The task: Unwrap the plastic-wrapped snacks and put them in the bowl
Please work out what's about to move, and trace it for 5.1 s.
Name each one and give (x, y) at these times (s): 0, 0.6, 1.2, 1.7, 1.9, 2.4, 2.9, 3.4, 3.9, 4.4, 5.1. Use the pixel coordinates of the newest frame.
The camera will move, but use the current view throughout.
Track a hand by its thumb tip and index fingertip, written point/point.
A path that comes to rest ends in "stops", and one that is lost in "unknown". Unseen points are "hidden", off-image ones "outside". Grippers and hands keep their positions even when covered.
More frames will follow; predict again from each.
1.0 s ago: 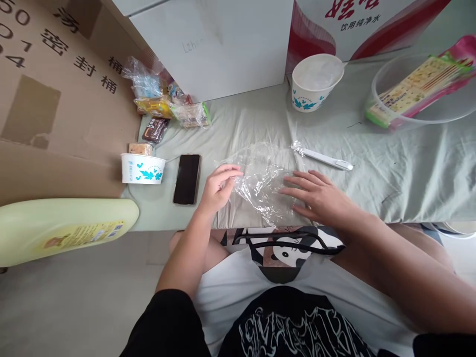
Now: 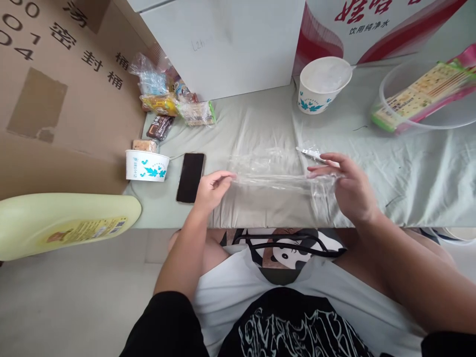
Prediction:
clear plastic wrap: (277, 175) (274, 175) (282, 169) (278, 167) (276, 167) (286, 184) (259, 194) (269, 167) (282, 187) (305, 127) (338, 39)
left hand: (232, 179)/(238, 180) (230, 169)/(229, 176) (222, 153)/(222, 158) (236, 172)/(211, 145) (229, 179)/(215, 153) (246, 184)/(240, 182) (237, 172)/(242, 162) (258, 173)/(263, 165) (272, 160)/(268, 170) (300, 134)/(291, 133) (328, 53)/(337, 32)
right hand: (331, 176)/(315, 160) (318, 171)/(321, 166) (326, 164)/(320, 176) (327, 160)/(325, 171) (330, 163)/(331, 157) (322, 187)/(333, 159) (271, 205)/(279, 208) (283, 171)/(277, 166) (304, 161)/(306, 168) (321, 140)/(322, 134) (361, 102)/(350, 109)

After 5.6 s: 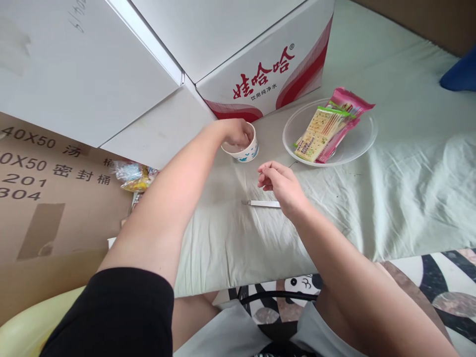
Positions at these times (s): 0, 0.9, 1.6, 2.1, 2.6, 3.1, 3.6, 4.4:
green-edged biscuit stick packets: (165, 186) (165, 186) (168, 209) (210, 236) (213, 227) (204, 222) (210, 221) (220, 232)
clear plastic wrap: (164, 185) (164, 185) (180, 203) (210, 230) (216, 225) (207, 218) (214, 218) (225, 229)
white utility knife: (264, 203) (264, 203) (264, 203) (264, 203) (264, 203) (243, 203) (224, 223) (272, 196)
right hand: (262, 171)/(260, 173) (248, 200)/(248, 198) (243, 217)/(240, 210) (220, 256)/(223, 252) (219, 231)/(225, 228) (242, 213)/(246, 213) (228, 231)/(225, 229) (249, 221)/(237, 208)

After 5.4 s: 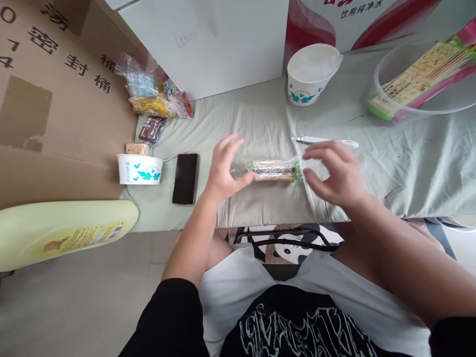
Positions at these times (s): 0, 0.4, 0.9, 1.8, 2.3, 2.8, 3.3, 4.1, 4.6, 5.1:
green-edged biscuit stick packets: (274, 171) (269, 174) (287, 162) outside (419, 67) (414, 69) (410, 72) (425, 76) stops
clear plastic wrap: (271, 170) (256, 175) (261, 142) (265, 172) (267, 172) (265, 168) (265, 162) (256, 163) (255, 168) (259, 175)
left hand: (249, 169)/(242, 146) (239, 162)/(239, 173) (212, 129)/(221, 157) (227, 151)/(227, 158) (229, 150)/(228, 159) (230, 149)/(228, 158) (229, 149)/(227, 159) (236, 173)/(224, 151) (235, 174)/(234, 169) (232, 174)/(226, 174)
right hand: (308, 166)/(302, 159) (280, 189)/(276, 182) (304, 152)/(276, 157) (467, 51)/outside (405, 78)/(470, 34) unknown

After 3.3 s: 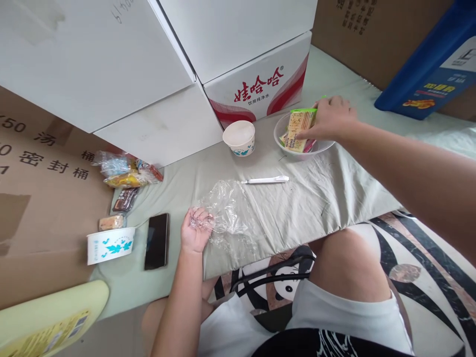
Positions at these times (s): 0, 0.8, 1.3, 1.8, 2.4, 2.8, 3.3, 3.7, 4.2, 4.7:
clear plastic wrap: (226, 210) (214, 216) (213, 220) (217, 226) (215, 217) (214, 222) (224, 217) (223, 215) (200, 273) (225, 223)
left hand: (192, 208)/(190, 218) (198, 229)/(186, 212) (196, 232)/(196, 226) (193, 232)/(191, 232) (191, 242)/(191, 253) (173, 225)/(179, 240) (187, 223)/(188, 238) (201, 217)/(187, 207) (195, 285)/(193, 275) (217, 225)/(222, 220)
right hand: (292, 128)/(315, 106) (243, 230)/(251, 235) (246, 260)/(227, 243) (250, 248)/(234, 231) (251, 227)/(244, 222) (251, 224)/(239, 202) (261, 203)/(262, 186) (254, 215)/(243, 199) (226, 259)/(212, 246) (229, 230)/(234, 232)

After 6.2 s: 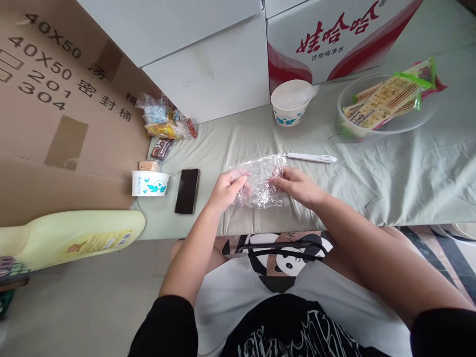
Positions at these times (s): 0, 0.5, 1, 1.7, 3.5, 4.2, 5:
clear plastic wrap: (260, 181) (273, 153) (300, 127) (288, 108) hidden hidden hidden
white utility knife: (311, 158) (311, 158) (311, 158) (311, 158) (311, 158) (303, 166) (294, 175)
red and black snack packets: (188, 127) (188, 127) (188, 127) (188, 127) hidden (246, 179) (242, 170)
clear plastic wrap: (186, 126) (186, 126) (186, 126) hidden hidden (252, 180) (245, 168)
left hand: (250, 179)/(250, 178) (261, 152)/(257, 143) (305, 119)/(289, 126) (288, 115)/(291, 111) unknown
right hand: (265, 183)/(271, 183) (286, 148)/(291, 145) (315, 123)/(308, 125) (310, 126)/(305, 129) (291, 162)/(289, 157) (261, 191)/(257, 188) (281, 173)/(284, 174)

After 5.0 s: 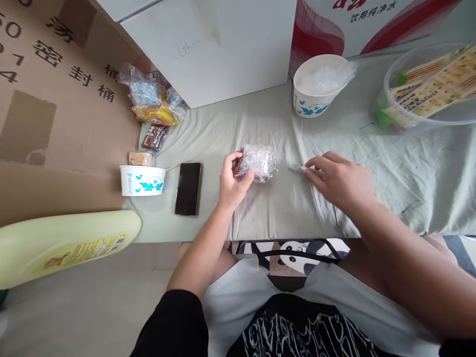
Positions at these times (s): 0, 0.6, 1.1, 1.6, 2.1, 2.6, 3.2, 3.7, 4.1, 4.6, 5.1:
white utility knife: (312, 170) (336, 155) stops
red and black snack packets: (255, 164) (271, 178) (273, 175) (273, 175) (269, 188) (287, 180) (335, 142) outside outside outside outside
clear plastic wrap: (259, 162) (256, 176) (270, 172) (262, 198) (263, 204) (265, 196) (286, 149) (283, 152) (274, 151) (273, 154) (275, 155)
left hand: (255, 169)/(243, 156) (237, 161)/(234, 170) (241, 169)/(233, 152) (244, 186)/(246, 191) (262, 189)/(257, 184) (270, 172)/(256, 179) (269, 97)/(280, 122) (271, 151)/(264, 165) stops
right hand: (304, 168)/(305, 169) (288, 179)/(278, 172) (309, 171)/(303, 151) (307, 195)/(294, 200) (273, 193)/(287, 183) (284, 190)/(282, 179) (352, 147)/(331, 134) outside outside outside outside/(475, 106)

